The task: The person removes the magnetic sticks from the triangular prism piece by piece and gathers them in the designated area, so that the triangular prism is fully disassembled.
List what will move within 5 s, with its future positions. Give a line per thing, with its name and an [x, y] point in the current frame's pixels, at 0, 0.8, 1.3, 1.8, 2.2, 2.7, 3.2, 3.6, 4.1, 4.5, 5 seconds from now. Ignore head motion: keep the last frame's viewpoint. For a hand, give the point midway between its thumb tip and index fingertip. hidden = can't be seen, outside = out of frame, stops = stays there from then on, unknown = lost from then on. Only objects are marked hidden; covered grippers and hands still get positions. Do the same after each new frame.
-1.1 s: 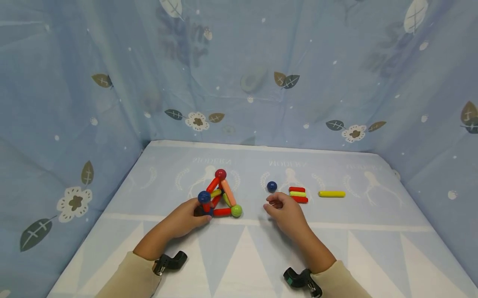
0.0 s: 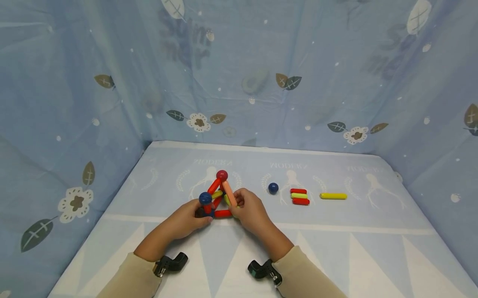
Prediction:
long pink magnetic stick: [230, 195] [234, 192] [236, 190] [237, 193] [245, 200] [266, 202] [293, 200] [315, 196] [333, 196] [336, 199] [334, 201]
right hand: [228, 204] [233, 197] [237, 193] [238, 194] [247, 200] [269, 203] [298, 197] [321, 192] [342, 195] [345, 198] [346, 201]

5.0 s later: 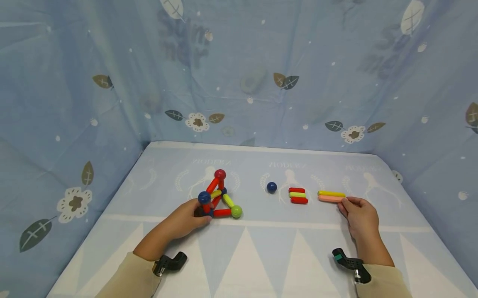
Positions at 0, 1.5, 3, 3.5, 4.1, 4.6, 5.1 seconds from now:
green magnetic ball: [237, 212] [237, 212] [242, 201] [246, 202] [246, 205] [246, 205] [253, 195]
short red magnetic stick: [223, 213] [223, 213] [229, 209] [232, 210] stops
left hand: [208, 214] [208, 214] [205, 203] [198, 199] [196, 205] stops
right hand: [343, 199] [300, 195] [236, 201] [239, 202] [238, 207] [238, 206] [246, 194]

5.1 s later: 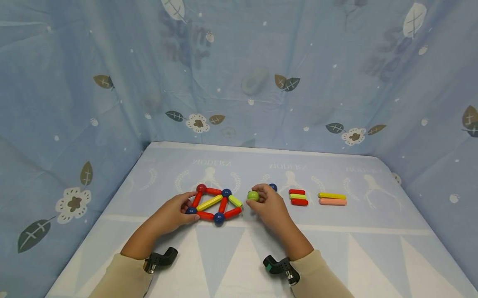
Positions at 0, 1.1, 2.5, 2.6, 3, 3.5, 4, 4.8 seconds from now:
green magnetic ball: [253, 196] [262, 189] stops
right hand: [247, 196] [256, 188] [258, 186] [250, 194] [235, 211] [235, 215] [235, 215] [232, 224]

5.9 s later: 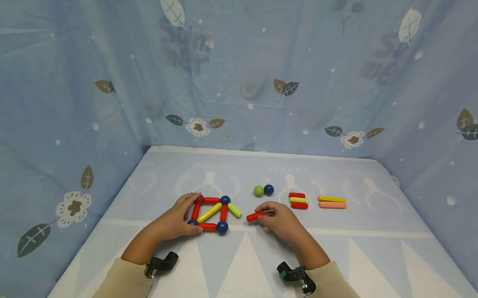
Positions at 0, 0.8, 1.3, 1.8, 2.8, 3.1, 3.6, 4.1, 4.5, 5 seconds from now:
short red magnetic stick: [255, 216] [288, 208] [300, 209] stops
right hand: [254, 216] [289, 208] [301, 208] [305, 209] [301, 202] [272, 208] [240, 208] [233, 212] stops

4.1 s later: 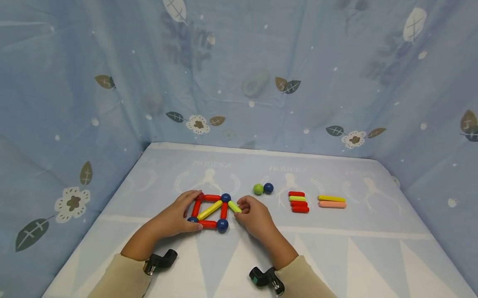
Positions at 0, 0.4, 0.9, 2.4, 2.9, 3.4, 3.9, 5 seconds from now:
short lime-green magnetic stick: [235, 208] [234, 207] [234, 208] [245, 213] [270, 215] [290, 216] [296, 217] [301, 215]
right hand: [233, 211] [231, 212] [231, 212] [247, 214] [272, 214] [292, 217] [300, 218] [306, 215]

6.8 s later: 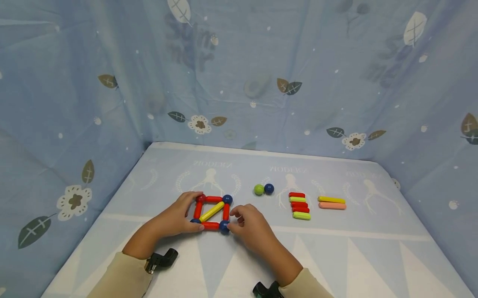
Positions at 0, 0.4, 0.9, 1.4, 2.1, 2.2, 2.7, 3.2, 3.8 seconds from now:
blue magnetic ball: [225, 227] [225, 226] [224, 228] [227, 227] [240, 220] [245, 217] [262, 203] [260, 200] [260, 200]
right hand: [226, 223] [216, 229] [214, 229] [217, 230] [232, 219] [237, 216] [258, 204] [256, 200] [256, 199]

